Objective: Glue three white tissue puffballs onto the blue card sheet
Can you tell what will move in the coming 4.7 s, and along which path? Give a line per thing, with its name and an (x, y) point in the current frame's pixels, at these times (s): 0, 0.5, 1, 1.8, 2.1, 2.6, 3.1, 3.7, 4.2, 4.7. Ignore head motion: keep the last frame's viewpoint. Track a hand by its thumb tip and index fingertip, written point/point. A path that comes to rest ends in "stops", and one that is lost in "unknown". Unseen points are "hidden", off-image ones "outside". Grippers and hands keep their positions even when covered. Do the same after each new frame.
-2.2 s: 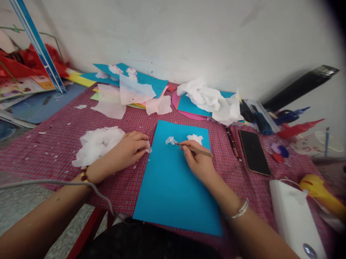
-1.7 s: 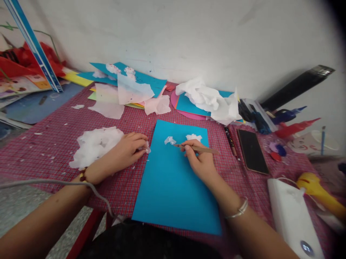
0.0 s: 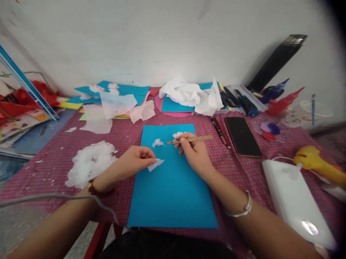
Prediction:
thin wooden-handled tool: (190, 140) (187, 142) (182, 143) (184, 144) (191, 141) (178, 147) (173, 144) (179, 144) (173, 146) (172, 145)
small white tissue piece: (156, 164) (161, 147) (155, 144) (141, 145) (143, 144) (147, 145) (148, 145) (154, 144) (156, 142) (133, 150)
left hand: (157, 160)/(154, 163) (161, 146)/(157, 149) (155, 139)/(155, 135) (143, 143)/(144, 134) (144, 142)/(145, 135) (148, 144)/(147, 138) (147, 145)/(147, 145) (153, 143)/(155, 140) (153, 141)/(155, 138) (132, 147)/(136, 146)
right hand: (181, 138)/(177, 141) (178, 141)/(174, 144) (172, 144)/(167, 143) (174, 142)/(171, 144) (182, 138)/(180, 139) (171, 145)/(167, 147) (167, 145)/(161, 143) (170, 142)/(166, 144) (165, 146)/(160, 145) (167, 145)/(162, 145)

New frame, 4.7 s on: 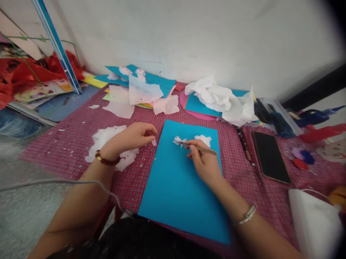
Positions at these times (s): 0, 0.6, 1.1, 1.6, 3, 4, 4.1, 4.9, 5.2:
thin wooden-handled tool: (197, 147) (203, 146) (206, 147) (203, 145) (203, 144) (209, 145) (209, 145) (200, 146) (203, 147)
small white tissue piece: (154, 142) (161, 139) (174, 141) (175, 142) (181, 143) (179, 140) (179, 144) stops
left hand: (154, 139)/(157, 139) (162, 139)/(159, 142) (171, 140)/(171, 143) (173, 142)/(167, 145) (181, 144)/(176, 147) (178, 142)/(174, 145) (180, 145)/(175, 147) (177, 141)/(176, 141) (165, 130)/(157, 133)
right hand: (191, 146)/(185, 144) (196, 143)/(191, 142) (199, 144)/(193, 145) (196, 142)/(190, 142) (196, 140)/(190, 140) (202, 141)/(196, 142) (202, 141)/(197, 142) (193, 144)/(188, 144) (195, 144)/(190, 143)

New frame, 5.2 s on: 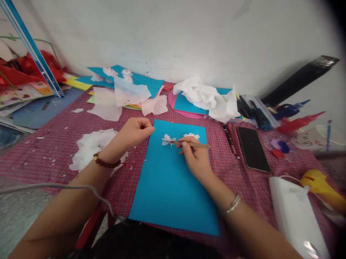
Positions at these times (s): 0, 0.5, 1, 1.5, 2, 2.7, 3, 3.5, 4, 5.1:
thin wooden-handled tool: (190, 145) (194, 143) (193, 144) (184, 135) (182, 129) (190, 126) (196, 132) (188, 134) (191, 133) (192, 137)
left hand: (153, 130)/(144, 134) (161, 144)/(169, 130) (152, 128)/(151, 129) (155, 123)/(146, 135) (160, 132)/(158, 142) (157, 154)/(166, 126) (154, 128)/(160, 128) (156, 134)/(160, 134) (155, 135)/(160, 133) (150, 145)/(160, 125)
right hand: (183, 142)/(178, 142) (190, 140)/(185, 142) (187, 141)/(181, 142) (180, 133)/(177, 137) (175, 128)/(174, 133) (191, 120)/(189, 127) (193, 128)/(192, 133) (184, 131)/(182, 136) (187, 130)/(185, 135) (189, 133)/(187, 138)

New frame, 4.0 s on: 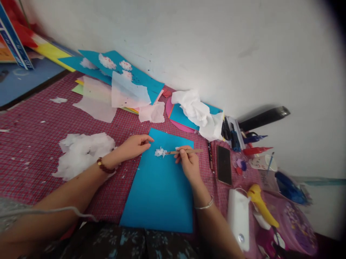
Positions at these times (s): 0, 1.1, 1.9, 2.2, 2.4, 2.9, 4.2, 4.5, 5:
thin wooden-handled tool: (184, 152) (184, 155) (187, 154) (188, 154) (188, 155) (187, 159) (176, 166) (184, 158) (182, 161)
small white tissue scrap: hidden hidden hidden hidden (110, 141) (150, 159) (165, 167) (162, 155) (155, 154)
square white tissue piece: hidden hidden hidden hidden hidden (145, 167) (154, 177) stops
left hand: (150, 146)/(154, 143) (147, 158)/(158, 138) (94, 153)/(102, 146) (109, 146)/(111, 148) (108, 143)/(105, 144) (148, 161)/(142, 162) (159, 173)/(163, 158) (162, 152)/(159, 155) (158, 150)/(156, 151)
right hand: (181, 149)/(178, 151) (183, 152)/(179, 154) (185, 151)/(182, 153) (185, 151)/(181, 153) (186, 151)/(182, 153) (183, 157)/(176, 158) (168, 167)/(171, 166) (181, 161)/(178, 158) (176, 159)/(169, 159)

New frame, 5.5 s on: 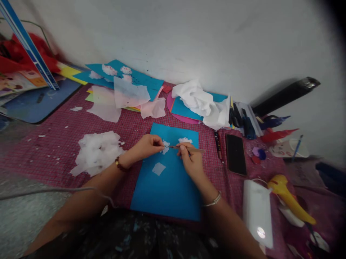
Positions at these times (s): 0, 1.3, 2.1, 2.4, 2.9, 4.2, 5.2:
small white tissue piece: hidden hidden (76, 171) (78, 170) (137, 149) (162, 148) hidden
left hand: (163, 148)/(162, 150) (158, 130)/(156, 136) (73, 177)/(73, 179) (75, 172)/(72, 175) (134, 147)/(131, 145) (161, 145)/(160, 147) (159, 153)/(159, 155)

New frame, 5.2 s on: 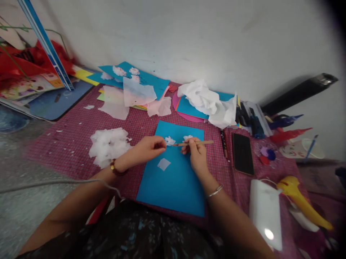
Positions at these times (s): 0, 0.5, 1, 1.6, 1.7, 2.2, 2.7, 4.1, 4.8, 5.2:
thin wooden-handled tool: (194, 143) (189, 146) (184, 145) (189, 146) (187, 147) (183, 149) (189, 146) (195, 145) (186, 143) (185, 144)
square white tissue piece: (164, 164) (164, 159) (162, 141) (166, 145) (167, 145) hidden hidden hidden hidden hidden
white tissue piece: hidden hidden hidden hidden hidden hidden hidden (167, 132) (166, 143) (163, 147)
left hand: (164, 149)/(164, 151) (160, 158)/(160, 158) (162, 139)/(161, 140) (165, 142)/(165, 144) (165, 142)/(166, 143) (152, 123)/(153, 124) (112, 162)/(113, 164) (168, 129)/(168, 129) (167, 146)/(167, 144) (166, 146)/(165, 147)
right hand: (191, 139)/(185, 144) (184, 142)/(179, 146) (181, 143)/(177, 143) (184, 142)/(180, 145) (182, 144)/(177, 145) (178, 147)/(173, 147) (186, 142)/(182, 145) (189, 140)/(184, 145) (183, 141)/(179, 142) (183, 141)/(179, 141)

